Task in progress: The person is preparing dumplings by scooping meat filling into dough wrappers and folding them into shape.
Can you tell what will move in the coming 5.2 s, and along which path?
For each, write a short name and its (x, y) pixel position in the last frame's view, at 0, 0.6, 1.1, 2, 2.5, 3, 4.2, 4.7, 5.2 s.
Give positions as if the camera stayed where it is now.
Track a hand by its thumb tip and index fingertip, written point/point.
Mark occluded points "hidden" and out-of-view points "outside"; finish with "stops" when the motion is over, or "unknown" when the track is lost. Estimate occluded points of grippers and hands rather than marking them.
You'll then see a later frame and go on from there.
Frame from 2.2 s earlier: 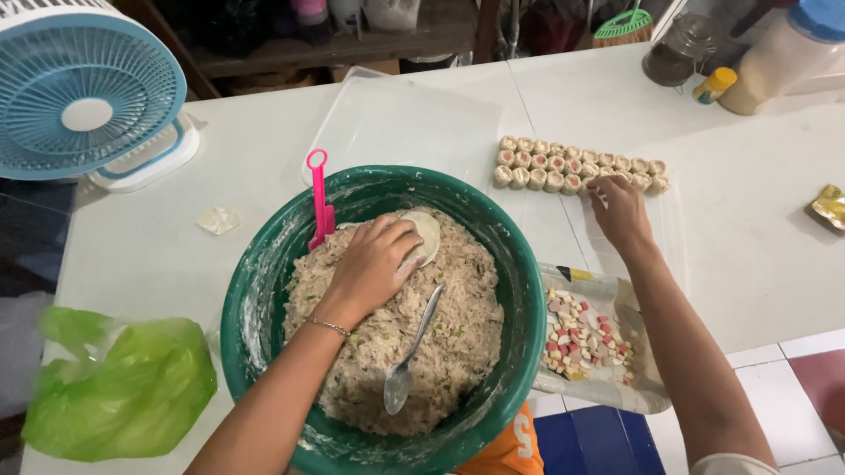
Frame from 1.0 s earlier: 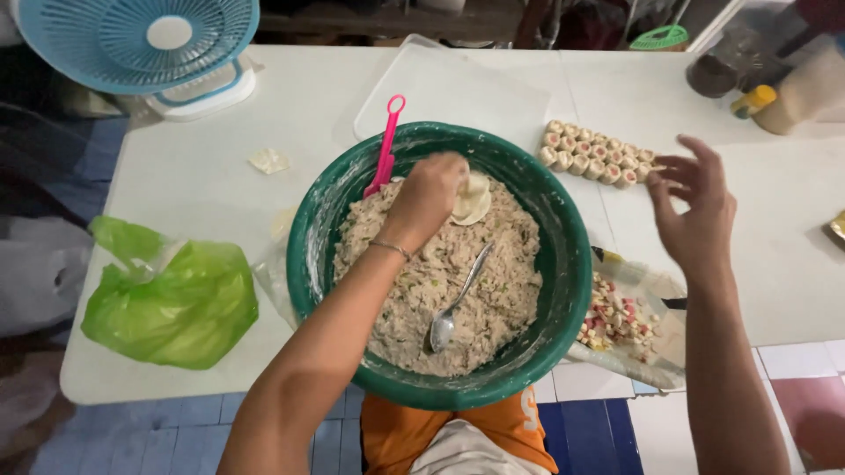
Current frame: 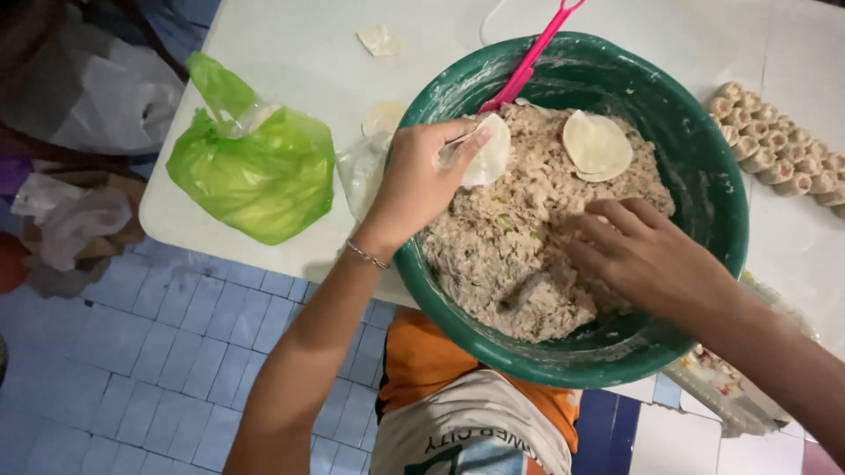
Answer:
metal spoon: (539, 280) (605, 214) (584, 277) (673, 280) (590, 240) (581, 249) (608, 237) (660, 238) (567, 220)
round dough wrapper for a dumpling: (483, 149) (474, 132) (469, 129) (547, 217) (482, 163) (483, 171) (562, 258) (495, 241) (457, 194)
left hand: (490, 138)/(485, 121) (462, 130)/(473, 116) (457, 129)/(472, 114) (577, 223)/(581, 232) (477, 132)/(484, 112) (482, 153)/(486, 178) (525, 228)/(564, 230) (503, 260)/(515, 230) (452, 178)/(469, 192)
right hand: (608, 261)/(569, 240) (675, 262)/(655, 250) (605, 299)/(611, 317) (720, 311)/(718, 346) (674, 277)/(649, 278) (677, 291)/(623, 260) (640, 276)/(635, 263) (702, 252)/(707, 305) (614, 264)/(594, 247)

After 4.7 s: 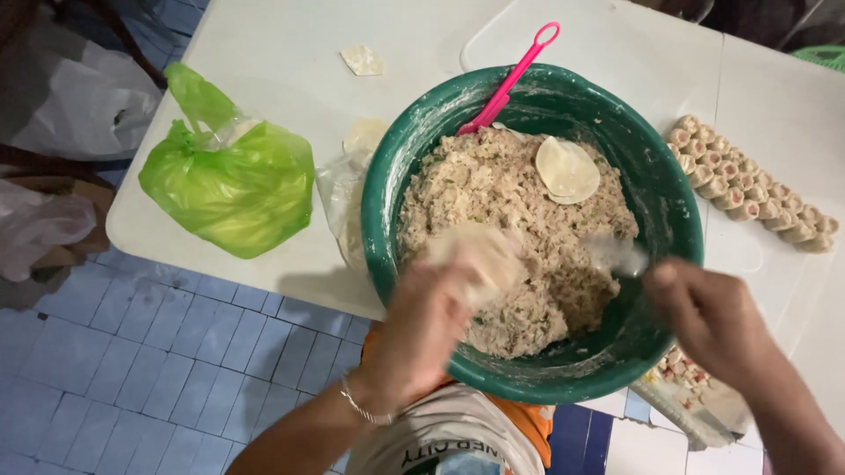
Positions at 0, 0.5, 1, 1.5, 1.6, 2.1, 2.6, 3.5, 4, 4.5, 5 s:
metal spoon: (629, 261) (543, 241) (581, 281) (566, 310) (592, 294) (554, 314) (586, 233) (473, 315) (500, 338) (580, 305) (605, 320)
round dough wrapper for a dumpling: (475, 261) (440, 215) (456, 230) (489, 294) (476, 268) (498, 290) (536, 286) (447, 214) (449, 216) (505, 292) (511, 294)
left hand: (483, 280)/(495, 251) (435, 200)/(451, 213) (448, 253)/(429, 197) (475, 271)/(518, 264) (469, 258)/(493, 236) (509, 305)/(498, 265) (572, 332)/(519, 233) (484, 217)/(465, 194) (484, 220)/(467, 186) (549, 333)/(507, 308) (516, 302)/(537, 268)
right hand: (665, 276)/(670, 325) (586, 284)/(569, 267) (613, 323)/(610, 321) (602, 331)/(620, 344) (634, 319)/(644, 336) (588, 337)/(612, 369) (554, 299)/(544, 273) (537, 345)/(494, 318) (531, 355)/(521, 351) (623, 324)/(638, 372) (645, 369)/(661, 382)

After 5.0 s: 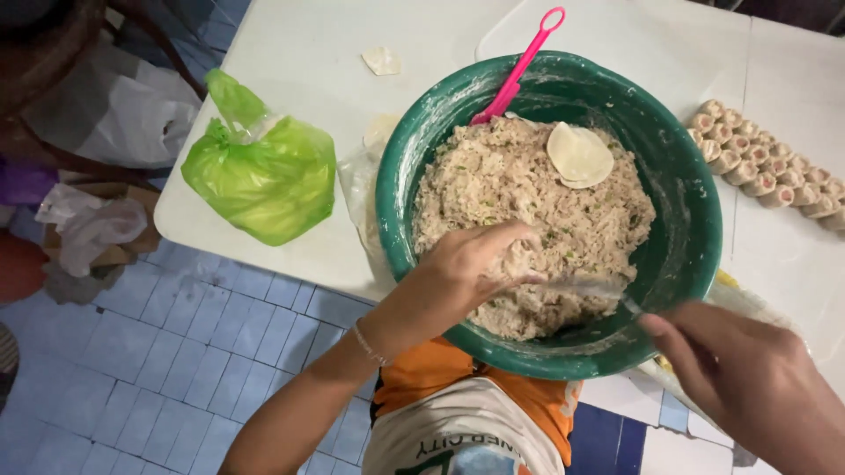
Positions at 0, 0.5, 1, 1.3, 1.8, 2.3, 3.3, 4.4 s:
metal spoon: (610, 292) (580, 269) (589, 255) (580, 251) (564, 270) (553, 193) (581, 252) (571, 247)
round dough wrapper for a dumpling: (511, 263) (519, 255) (535, 242) (525, 243) (516, 255) (456, 222) (516, 244) (510, 237)
left hand: (517, 272)/(534, 235) (544, 283)/(557, 238) (554, 274)/(556, 219) (560, 290)/(555, 232) (524, 243)/(552, 237) (500, 244)/(475, 228) (540, 272)/(544, 224) (538, 272)/(536, 229)
right hand: (650, 337)/(668, 351) (606, 302)/(650, 323) (611, 290)/(653, 313) (600, 286)/(643, 312) (581, 296)/(578, 304) (579, 244)/(583, 239) (609, 300)/(631, 301) (599, 282)/(623, 295)

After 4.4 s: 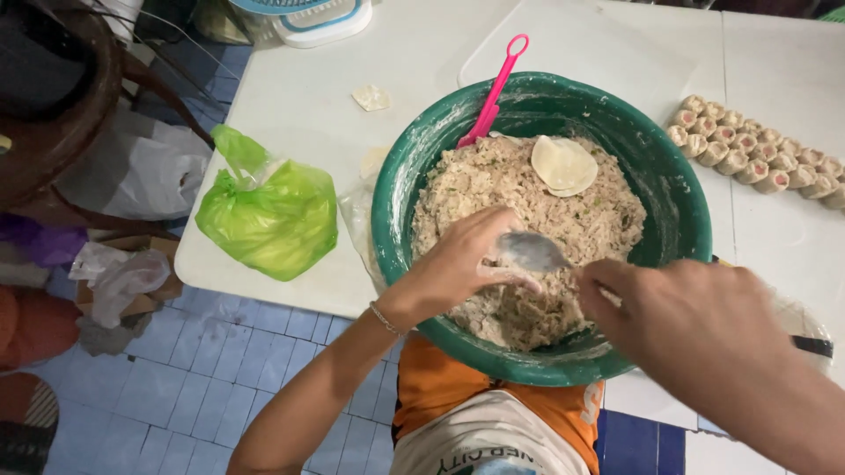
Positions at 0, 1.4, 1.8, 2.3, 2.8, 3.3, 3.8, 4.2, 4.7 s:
metal spoon: (549, 259) (553, 264) (549, 266) (531, 293) (586, 229) (586, 229) (586, 229) (520, 278) (491, 288)
round dough wrapper for a dumpling: (500, 253) (487, 249) (491, 256) (478, 257) (550, 252) (523, 296) (544, 276) (435, 219) (412, 202)
left hand: (530, 285)/(525, 243) (506, 269)/(519, 242) (511, 268)/(529, 247) (519, 272)/(512, 263) (568, 292)/(550, 215) (468, 224)/(565, 235) (553, 309)/(544, 251) (485, 237)/(468, 228) (458, 210)/(439, 195)
right hand: (586, 288)/(612, 300) (588, 298)/(610, 309) (584, 301)/(599, 313) (567, 280)/(575, 302) (541, 297)/(575, 242) (528, 325)/(522, 280) (542, 308)/(547, 254) (576, 229)/(558, 214) (581, 331)/(533, 308)

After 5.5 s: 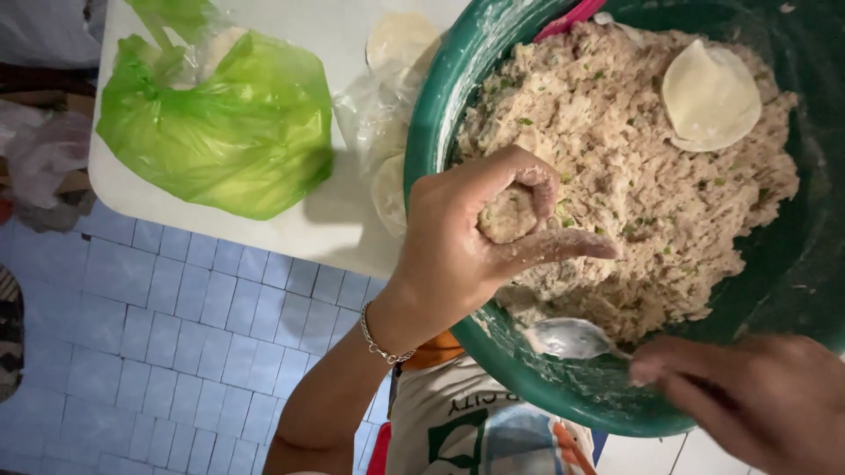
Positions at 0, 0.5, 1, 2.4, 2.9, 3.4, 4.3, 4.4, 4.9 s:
metal spoon: (597, 344) (731, 361) (790, 316) (746, 341) (759, 341) (737, 311) (685, 345) (710, 325) (729, 338)
round dough wrapper for a dumpling: (507, 215) (611, 315) (603, 296) (625, 280) (610, 264) (574, 250) (575, 279) (602, 277) (607, 274)
left hand: (590, 238)/(547, 212) (677, 390)/(659, 311) (608, 303)/(645, 280) (646, 334)/(671, 233) (612, 284)/(677, 260) (616, 279)/(608, 250) (597, 302)/(634, 252) (653, 327)/(638, 263) (616, 306)/(677, 278)
right hand: (662, 375)/(634, 370) (765, 357)/(766, 374) (793, 353)/(782, 367) (752, 375)/(781, 358) (764, 366)/(791, 362) (759, 335)/(758, 345) (705, 372)/(730, 357) (722, 368)/(738, 335) (754, 375)/(766, 364)

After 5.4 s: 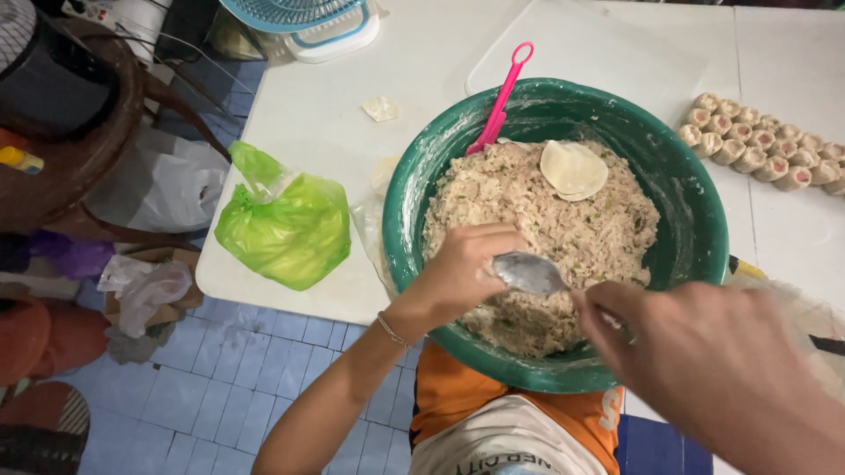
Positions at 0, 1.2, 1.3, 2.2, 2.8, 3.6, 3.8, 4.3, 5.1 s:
metal spoon: (552, 281) (548, 280) (535, 284) (545, 308) (556, 286) stops
round dough wrapper for a dumpling: (496, 269) (488, 270) (491, 275) (470, 278) (521, 278) (575, 311) (522, 339) (531, 343) (549, 331)
left hand: (521, 265)/(535, 266) (518, 279)/(525, 258) (516, 283)/(527, 261) (501, 315)/(496, 297) (513, 281)/(519, 208) (586, 347)/(573, 288) (571, 367)/(542, 338) (584, 370)/(552, 321) (608, 374)/(561, 349)
right hand: (586, 311)/(624, 323) (576, 313)/(605, 310) (565, 304)/(597, 319) (588, 272)/(588, 236) (515, 306)/(519, 259) (591, 317)/(597, 292) (664, 334)/(688, 302) (809, 364)/(817, 347) (758, 353)/(765, 340)

